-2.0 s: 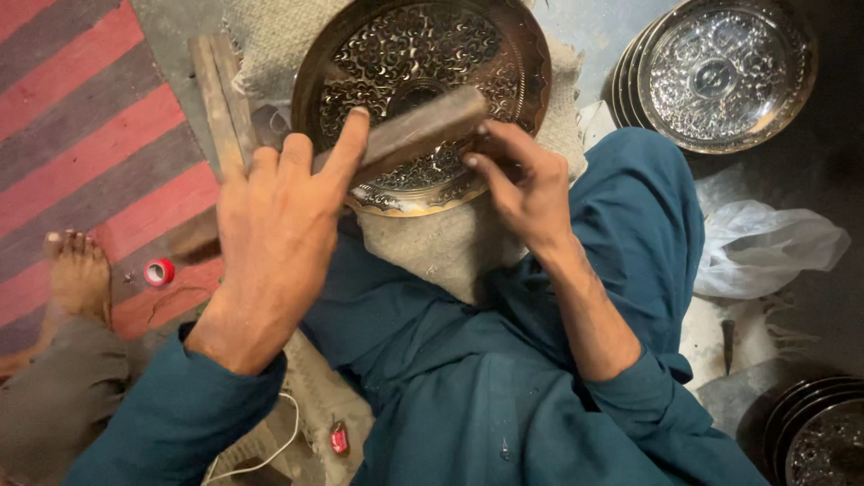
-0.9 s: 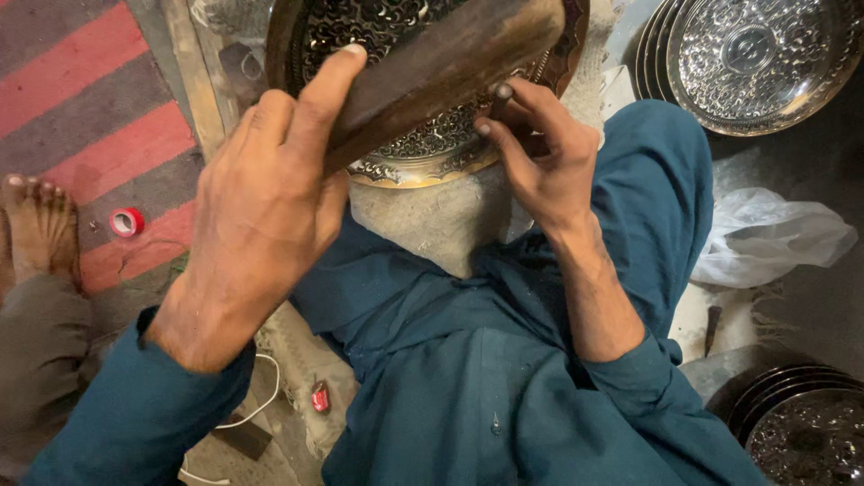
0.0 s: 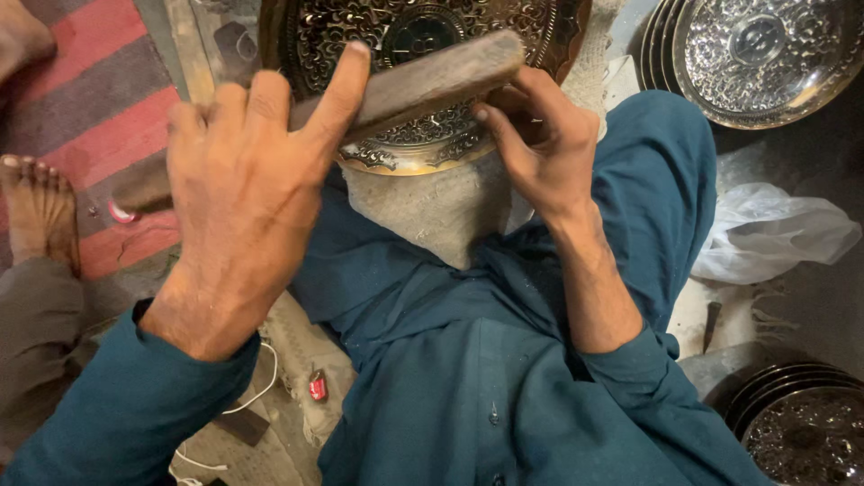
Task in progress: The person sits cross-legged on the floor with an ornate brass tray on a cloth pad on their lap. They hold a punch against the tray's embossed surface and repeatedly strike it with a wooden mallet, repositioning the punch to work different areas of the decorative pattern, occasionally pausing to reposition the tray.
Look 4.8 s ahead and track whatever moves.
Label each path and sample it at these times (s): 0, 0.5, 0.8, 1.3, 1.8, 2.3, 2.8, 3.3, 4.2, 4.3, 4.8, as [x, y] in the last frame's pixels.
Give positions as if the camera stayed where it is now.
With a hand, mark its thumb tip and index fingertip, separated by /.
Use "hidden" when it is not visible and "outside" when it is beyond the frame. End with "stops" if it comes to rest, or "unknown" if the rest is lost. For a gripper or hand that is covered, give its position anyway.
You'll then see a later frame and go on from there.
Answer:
wooden mallet stick: [324, 121] [367, 97] [319, 117] [319, 119] [370, 120] [371, 105] [372, 100] [336, 119] [359, 97] [328, 117] [358, 100]
left hand: [289, 123]/[359, 45] [316, 145]/[349, 21] [281, 131]/[352, 50] [287, 128]/[357, 44] [317, 178]/[350, 59] [325, 151]/[344, 43] [323, 148]/[355, 37] [299, 129]/[362, 46] [316, 126]/[359, 35] [299, 125]/[357, 47] [302, 121]/[359, 14]

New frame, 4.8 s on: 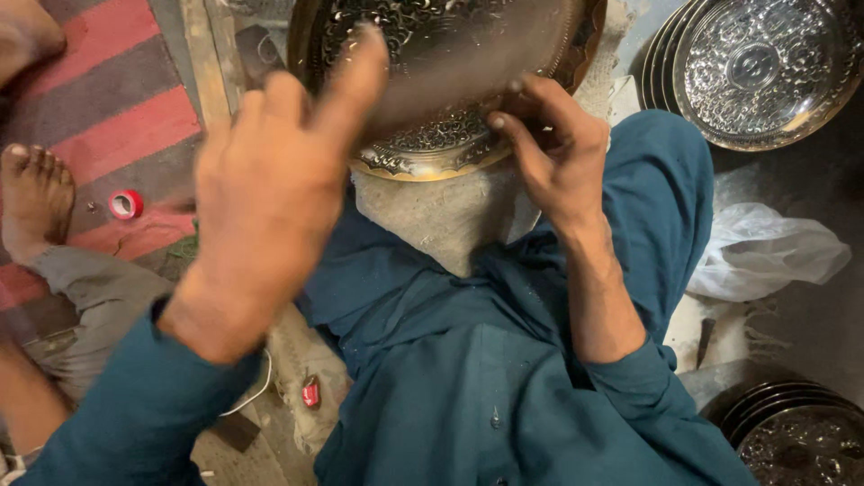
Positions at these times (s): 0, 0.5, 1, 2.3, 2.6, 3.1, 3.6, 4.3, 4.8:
wooden mallet stick: [371, 105] [381, 126] [351, 135] [366, 106] [343, 130] [340, 132] [377, 106] [375, 117] [357, 127]
left hand: [314, 124]/[378, 23] [340, 182]/[363, 72] [319, 146]/[374, 67] [325, 142]/[354, 56] [297, 147]/[359, 56] [308, 135]/[365, 42] [319, 156]/[353, 60] [325, 137]/[372, 64] [316, 139]/[365, 65]
right hand: [501, 116]/[513, 80] [509, 111]/[522, 68] [504, 109]/[511, 77] [502, 111]/[506, 68] [499, 116]/[504, 71] [496, 112]/[509, 71] [508, 107]/[524, 63] [504, 109]/[514, 76] [500, 109]/[510, 78]

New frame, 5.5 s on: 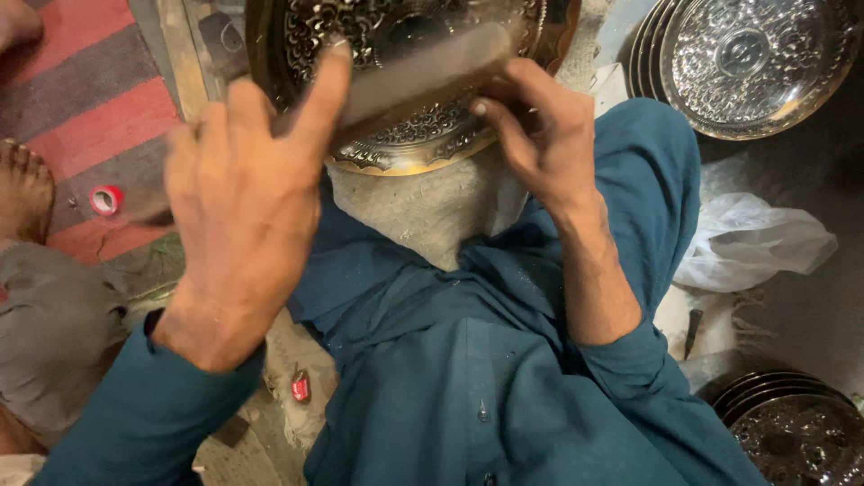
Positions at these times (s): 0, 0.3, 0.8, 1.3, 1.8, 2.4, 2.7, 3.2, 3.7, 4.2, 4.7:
wooden mallet stick: [331, 119] [349, 100] [352, 122] [344, 109] [356, 106] [359, 105] [336, 119] [363, 96] [347, 122] [355, 95] [365, 110]
small metal punch: hidden [485, 81] [496, 74] [500, 74] [496, 73] [493, 76] [493, 75] [493, 74] [511, 69] [497, 71] [497, 66]
left hand: [294, 143]/[327, 38] [290, 116]/[336, 17] [317, 176]/[326, 57] [327, 170]/[331, 44] [302, 150]/[337, 46] [301, 149]/[332, 48] [282, 130]/[339, 46] [307, 159]/[315, 41] [300, 169]/[318, 58] [309, 157]/[323, 40] [343, 157]/[342, 40]
right hand: [482, 100]/[485, 58] [482, 97]/[489, 61] [490, 94]/[503, 52] [489, 91]/[508, 55] [487, 93]/[503, 47] [483, 95]/[499, 58] [482, 95]/[492, 58] [485, 89]/[496, 49] [495, 86]/[510, 45] [491, 90]/[500, 44] [485, 86]/[499, 38]

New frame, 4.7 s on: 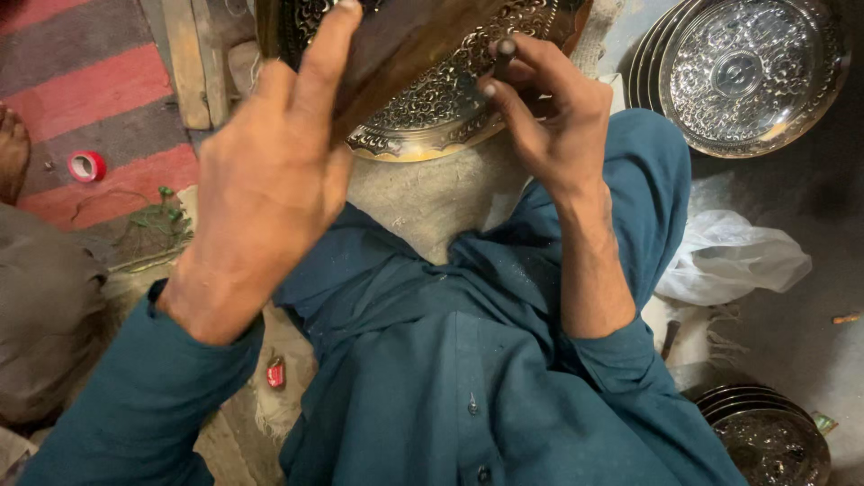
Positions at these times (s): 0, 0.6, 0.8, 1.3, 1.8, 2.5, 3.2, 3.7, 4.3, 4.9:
wooden mallet stick: [371, 74] [368, 65] [365, 64] [371, 70] [353, 49] [360, 301] [350, 282] [373, 278] [359, 265] [316, 198]
small metal punch: [501, 62] [497, 62] [496, 61] [491, 67] [490, 66] [645, 54] [586, 84] [627, 160] [482, 116] [464, 120]
left hand: [340, 138]/[349, 14] [313, 115]/[352, 15] [301, 119]/[345, 21] [295, 128]/[329, 30] [284, 111]/outside [350, 327]/[371, 273] outside [377, 247]/[372, 249] [374, 280]/[364, 241] [338, 219]/[324, 153]
right hand: [487, 82]/[505, 34] [490, 83]/[507, 40] [489, 80]/[503, 40] [487, 85]/[494, 42] [486, 82]/[492, 45] [652, 38]/[654, 31] [559, 46]/[566, 52] [622, 162]/[626, 143] [466, 123]/[481, 100] [446, 120]/[462, 79]

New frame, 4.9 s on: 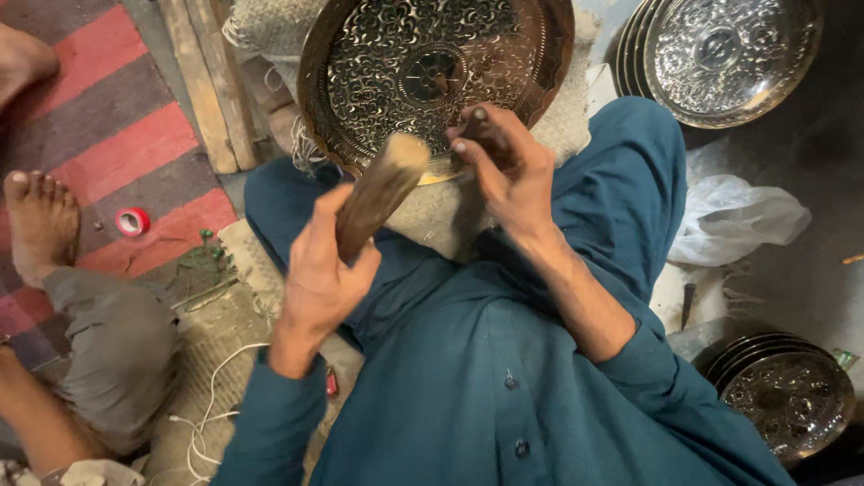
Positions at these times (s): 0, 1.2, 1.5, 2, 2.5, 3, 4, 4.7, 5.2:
wooden mallet stick: [354, 227] [329, 139] [336, 132] [338, 136] [321, 143] [368, 117] [368, 135] [360, 130] [321, 146]
small metal punch: [470, 132] hidden hidden [452, 133] [457, 130] stops
left hand: [368, 238]/[349, 182] [307, 157]/[366, 69] [311, 151]/[364, 67] [325, 148]/[379, 77] [308, 141]/[359, 69] [328, 153]/[375, 59] [328, 179]/[356, 78] [325, 174]/[344, 74] [299, 142]/[349, 69]
right hand: [453, 134]/[463, 96] [450, 133]/[459, 95] [449, 133]/[456, 102] [449, 135]/[448, 110] [445, 134]/[448, 97] [446, 125]/[450, 105] [443, 122]/[457, 81] [441, 122]/[451, 76] [442, 120]/[447, 75]

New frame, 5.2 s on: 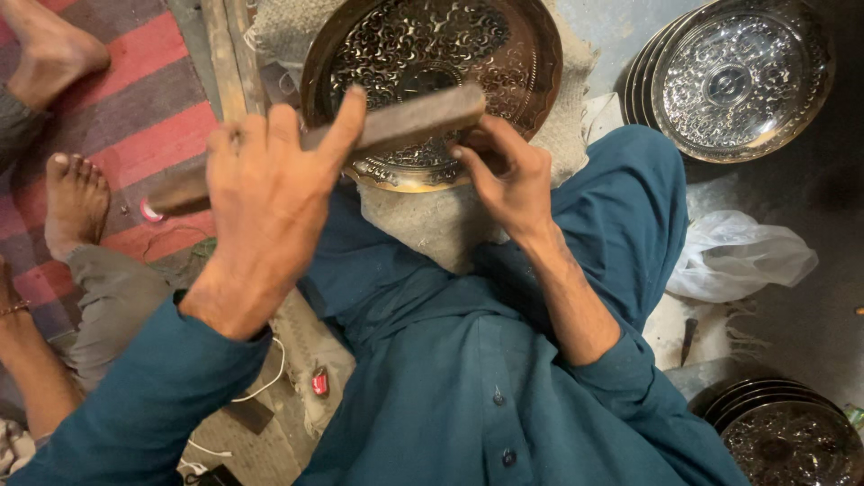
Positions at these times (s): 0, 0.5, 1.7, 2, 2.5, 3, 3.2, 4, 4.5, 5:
wooden mallet stick: [319, 146] [352, 128] [369, 123] [337, 147] [361, 134] [331, 144] [323, 145] [315, 149] [364, 122] [341, 146]
small metal punch: [462, 139] [463, 135] [475, 134] [474, 133] [473, 132] [475, 131] [475, 131] [478, 129] [484, 132] [483, 134]
left hand: [310, 144]/[359, 79] [325, 162]/[340, 75] [350, 177]/[350, 77] [310, 157]/[362, 88] [335, 171]/[359, 84] [317, 142]/[364, 82] [316, 136]/[355, 84] [299, 148]/[340, 85] [348, 166]/[340, 72] [315, 157]/[369, 84]
right hand: [449, 135]/[455, 93] [446, 134]/[454, 86] [460, 131]/[474, 89] [461, 142]/[470, 100] [454, 133]/[469, 87] [455, 136]/[461, 96] [457, 138]/[460, 106] [468, 130]/[478, 96] [468, 135]/[483, 100] [467, 134]/[479, 89]

